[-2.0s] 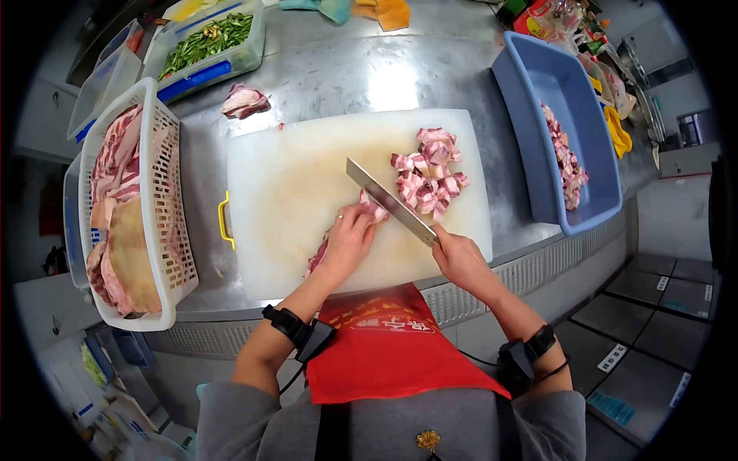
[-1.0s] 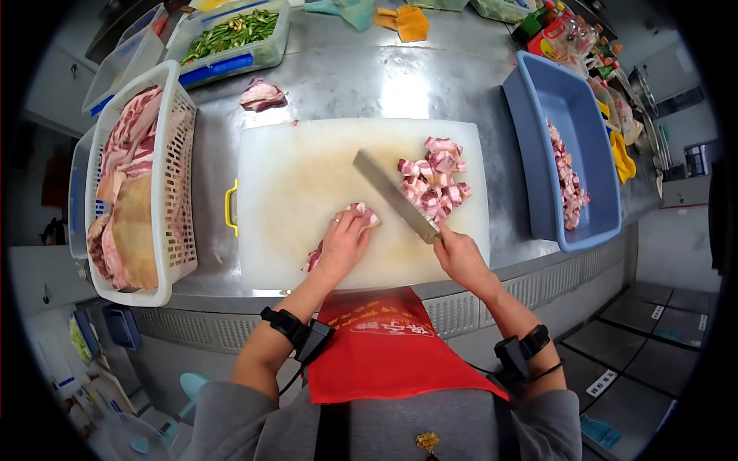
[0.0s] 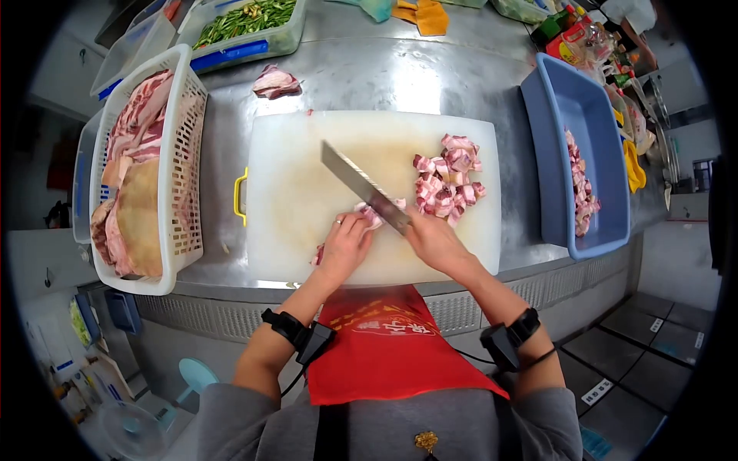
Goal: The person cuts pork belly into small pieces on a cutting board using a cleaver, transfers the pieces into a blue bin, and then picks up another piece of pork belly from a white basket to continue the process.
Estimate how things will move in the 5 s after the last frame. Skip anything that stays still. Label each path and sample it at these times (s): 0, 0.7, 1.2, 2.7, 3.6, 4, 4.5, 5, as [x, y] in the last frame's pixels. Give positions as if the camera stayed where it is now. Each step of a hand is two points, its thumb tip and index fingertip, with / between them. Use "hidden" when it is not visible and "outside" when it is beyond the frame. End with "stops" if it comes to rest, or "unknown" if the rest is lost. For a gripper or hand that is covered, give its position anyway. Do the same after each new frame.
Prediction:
steel cleaver with wooden handle: [371, 194] [385, 212] [423, 195] [387, 208] [356, 209] [397, 223] [350, 217] [412, 214]
bunch of pork belly strips: [347, 233] [347, 234] [355, 232] [364, 230] [360, 232] [362, 240] [362, 240] [381, 227]
left hand: [367, 233]/[369, 223] [371, 235]/[372, 227] [371, 234]/[372, 215] [379, 237]/[381, 227] [371, 244]/[373, 233] [366, 255]/[366, 243] [366, 252]/[366, 241] [384, 238]/[386, 224]
right hand: [410, 226]/[407, 207] [422, 253]/[419, 237] [455, 242]/[454, 228] [425, 251]/[423, 236] [400, 245]/[398, 232] [439, 263]/[436, 252] [396, 251]/[392, 239] [451, 255]/[449, 243]

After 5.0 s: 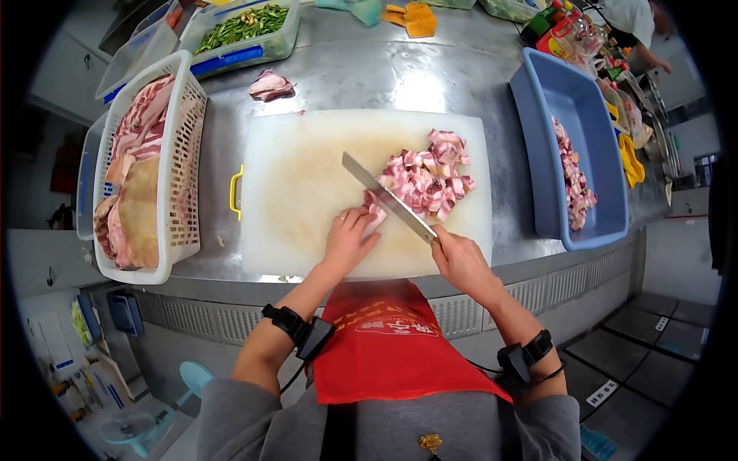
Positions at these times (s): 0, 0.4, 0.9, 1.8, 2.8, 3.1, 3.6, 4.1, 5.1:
steel cleaver with wooden handle: [395, 203] [366, 212] [385, 215] [378, 223] [481, 176] [502, 218] [447, 230] [470, 225] [638, 185]
pile of diced pork belly: [429, 177] [429, 177] [429, 177] [429, 177] [418, 181] [433, 177] [432, 169] [449, 162] [573, 168]
left hand: [372, 230]/[372, 215] [367, 234]/[366, 224] [359, 244]/[355, 234] [360, 240]/[356, 232] [373, 197]/[371, 174] [399, 186]/[403, 156] [439, 212]/[420, 167] [478, 200]/[468, 151] [463, 131]/[458, 108]
right hand: [435, 243]/[433, 231] [409, 248]/[406, 236] [430, 252]/[426, 241] [427, 257]/[424, 246] [491, 227]/[486, 220] [502, 252]/[504, 255] [447, 257]/[446, 253] [475, 248]/[471, 242] [626, 226]/[625, 215]

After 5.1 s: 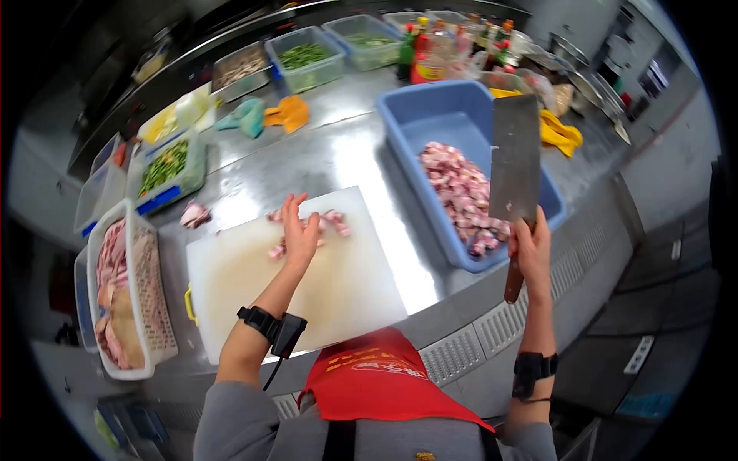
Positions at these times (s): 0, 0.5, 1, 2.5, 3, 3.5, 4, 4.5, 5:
steel cleaver with wooden handle: [515, 168] [379, 233] [324, 262] [330, 244] [299, 263] [302, 265] [298, 265] [295, 262] [283, 268]
small chunk of pork belly: [195, 214] [195, 214] [195, 214] [195, 214] [195, 212] [191, 214] [201, 214] [222, 230] [277, 286]
left hand: [314, 214]/[305, 196] [286, 211]/[280, 201] [298, 265]/[288, 239] [196, 259]/[187, 247] [197, 225]/[192, 212] [177, 212]/[174, 201] [196, 218]/[195, 207] [209, 238]/[212, 230] [279, 307]/[274, 297]
right hand: [517, 221]/[514, 210] [390, 267]/[391, 265] [340, 290]/[339, 289] [360, 278]/[356, 274] [317, 299]/[314, 293] [318, 304]/[314, 294] [313, 304]/[313, 297] [314, 299]/[310, 292] [319, 300]/[319, 293]

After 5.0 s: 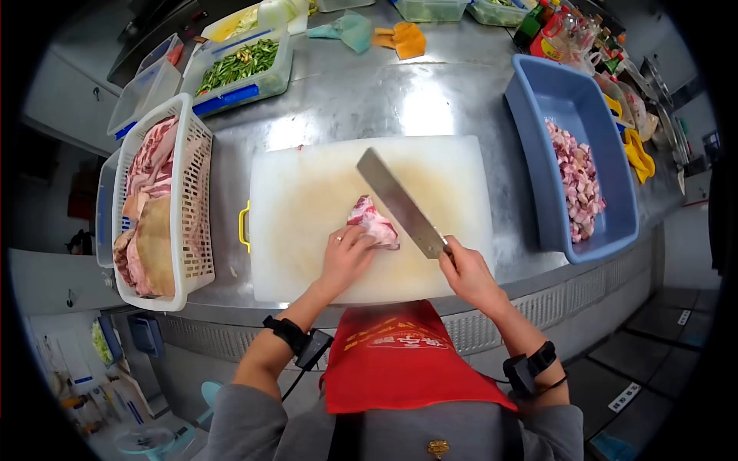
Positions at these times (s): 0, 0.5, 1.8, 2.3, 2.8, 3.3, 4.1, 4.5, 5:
steel cleaver with wooden handle: [405, 209] [391, 244] [384, 225] [344, 216] [372, 223] [388, 183] [460, 209] [448, 205] [419, 220]
fatty pork belly wedge: hidden hidden hidden hidden hidden [363, 234] [309, 202] stops
left hand: [372, 251]/[372, 238] [371, 246]/[369, 234] [361, 248]/[358, 239] [360, 241]/[358, 232] [359, 245]/[354, 235] [355, 244]/[362, 228] [367, 209]/[374, 201] [391, 237]/[382, 234] [388, 240]/[387, 230]
right hand: [442, 256]/[442, 247] [422, 291]/[423, 276] [425, 266]/[423, 252] [387, 250]/[385, 233] [414, 251]/[410, 240] [428, 240]/[429, 229] [471, 262]/[472, 251] [465, 257]/[464, 251] [451, 269]/[452, 260]

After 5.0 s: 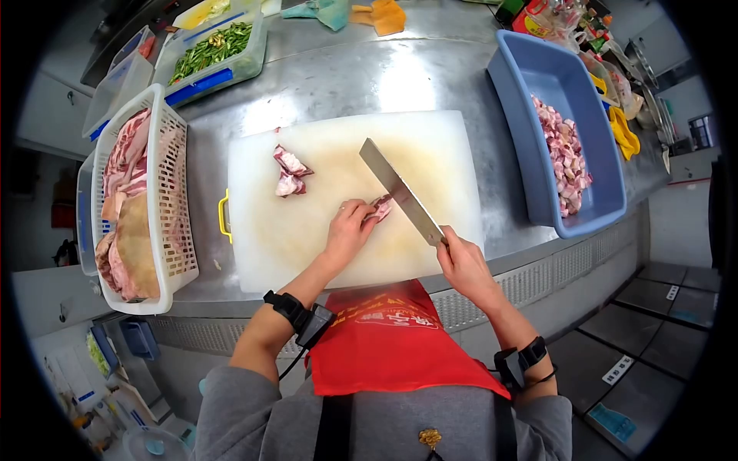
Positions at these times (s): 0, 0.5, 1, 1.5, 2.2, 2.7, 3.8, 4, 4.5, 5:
steel cleaver with wooden handle: [406, 198] [359, 186] [381, 215] [384, 214] [380, 223] [375, 237] [389, 216] [408, 196] [378, 229] [394, 201]
short pork belly strip: [376, 211] [370, 207] [366, 215] [360, 220] [351, 228] [348, 232] hidden hidden hidden hidden
fatty pork belly wedge: [289, 186] [289, 186] [289, 186] [289, 186] [289, 186] [289, 186] [310, 195] [361, 225] [361, 225] [360, 232]
left hand: [374, 220]/[372, 210] [370, 224]/[370, 219] [361, 229]/[363, 222] [357, 236]/[356, 230] [347, 241]/[348, 235] [347, 244]/[347, 240] [309, 206]/[305, 191] [352, 241]/[361, 227] [359, 240]/[359, 231] [354, 239]/[362, 225]
right hand: [442, 248]/[442, 238] [401, 226]/[399, 216] [428, 254]/[425, 244] [424, 250]/[420, 239] [426, 256]/[422, 246] [425, 271]/[421, 259] [431, 256]/[431, 247] [443, 242]/[444, 235] [425, 262]/[424, 253] [434, 237]/[431, 225]

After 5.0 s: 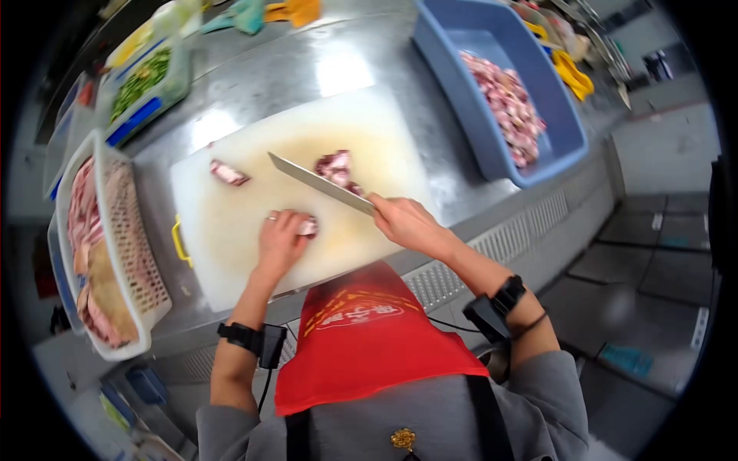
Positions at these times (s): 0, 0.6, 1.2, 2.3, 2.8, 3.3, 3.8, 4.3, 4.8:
steel cleaver with wooden handle: [327, 188] [317, 191] [277, 211] [281, 210] [286, 228] [245, 212] [301, 180] [311, 213] [344, 168]
fatty pork belly wedge: [306, 227] [301, 214] [296, 209] [287, 214] [275, 221] [269, 215] [285, 213] hidden hidden
left hand: [302, 235]/[304, 219] [300, 231]/[290, 217] [301, 227]/[297, 221] [283, 226]/[278, 220] [277, 237]/[267, 230] [276, 228]/[271, 224] [283, 220]/[278, 213] [213, 204]/[210, 196] [233, 178]/[242, 162]
right hand: [377, 215]/[372, 203] [371, 224]/[366, 213] [339, 238]/[328, 225] [342, 232]/[331, 221] [346, 249]/[337, 239] [298, 231]/[293, 222] [352, 212]/[346, 200] [363, 234]/[353, 224] [384, 202]/[381, 189]

